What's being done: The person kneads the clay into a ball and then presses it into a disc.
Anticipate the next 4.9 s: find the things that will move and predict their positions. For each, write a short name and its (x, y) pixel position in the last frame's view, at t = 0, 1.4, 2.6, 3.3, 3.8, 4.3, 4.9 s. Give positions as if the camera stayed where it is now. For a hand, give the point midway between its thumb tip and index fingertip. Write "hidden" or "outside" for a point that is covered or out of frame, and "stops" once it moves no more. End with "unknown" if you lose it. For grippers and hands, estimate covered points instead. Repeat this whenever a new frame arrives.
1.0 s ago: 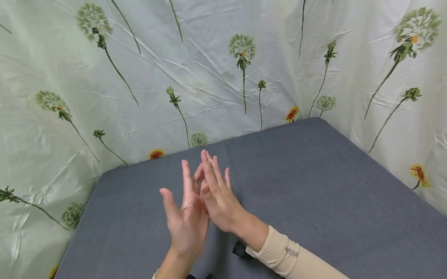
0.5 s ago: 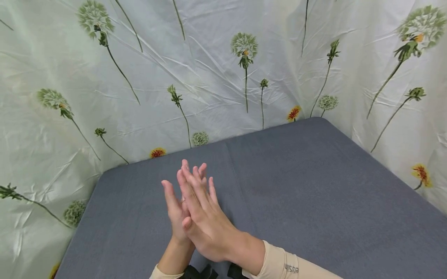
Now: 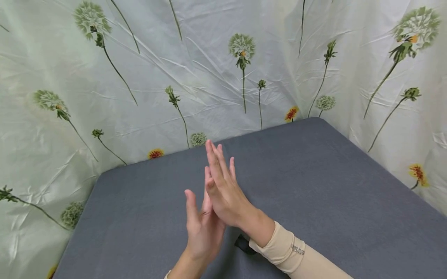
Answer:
small brown clay ball: hidden hidden hidden (192, 214) (196, 212) (200, 211) (195, 213)
right hand: (203, 162) (198, 167) (195, 172) (191, 175) (207, 158) (198, 169) (199, 166)

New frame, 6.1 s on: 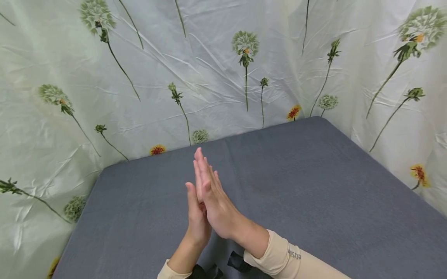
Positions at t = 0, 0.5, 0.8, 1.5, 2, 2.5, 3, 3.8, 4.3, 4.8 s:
small brown clay ball: (201, 206) (211, 201) (193, 207) (197, 208) (199, 208) hidden hidden hidden hidden hidden
right hand: (199, 165) (209, 157) (194, 172) (213, 152) (196, 170) (193, 160) (199, 146) (202, 141) (200, 147) (186, 161)

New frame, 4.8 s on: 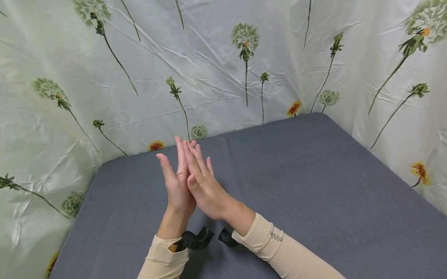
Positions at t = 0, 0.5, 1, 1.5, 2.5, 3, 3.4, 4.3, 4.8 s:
left hand: (164, 143) (192, 147) (162, 143) (191, 149) (183, 146) (150, 143) (181, 146) unknown
right hand: (184, 158) (195, 145) (189, 153) (187, 153) (188, 152) (186, 156) (185, 155) unknown

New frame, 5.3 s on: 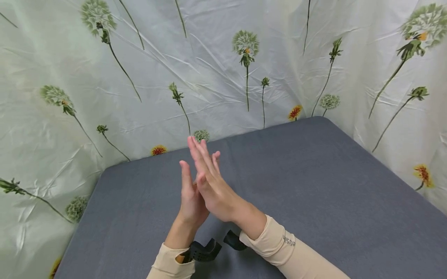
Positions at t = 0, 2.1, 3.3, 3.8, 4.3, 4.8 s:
right hand: (191, 155) (189, 159) (197, 151) (191, 160) (194, 154) (206, 146)

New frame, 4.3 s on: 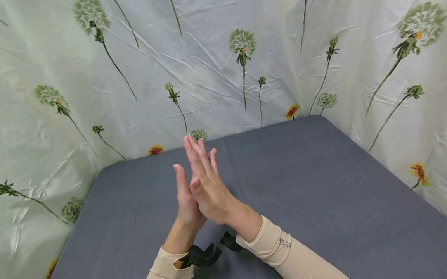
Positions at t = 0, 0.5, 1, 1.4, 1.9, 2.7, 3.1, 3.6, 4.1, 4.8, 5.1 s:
left hand: (183, 151) (167, 151) (185, 153) (173, 152) (177, 151) (159, 149) (204, 157) (157, 149) (207, 160) (156, 151) (206, 159)
right hand: (189, 155) (202, 146) (189, 156) (205, 144) (183, 161) (189, 158) (197, 148) (186, 161) (206, 140) (180, 166) (196, 149)

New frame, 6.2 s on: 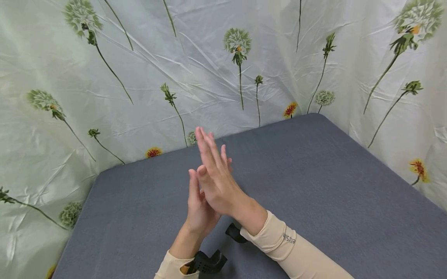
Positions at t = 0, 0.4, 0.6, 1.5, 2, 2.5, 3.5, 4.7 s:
small brown clay ball: hidden hidden hidden (212, 190) hidden hidden hidden (197, 180)
left hand: (204, 160) (156, 153) (148, 152) (175, 155) (145, 153) (201, 158) (209, 160) (151, 152)
right hand: (195, 149) (193, 152) (182, 163) (208, 138) (173, 172) (210, 136) (194, 150) (192, 171)

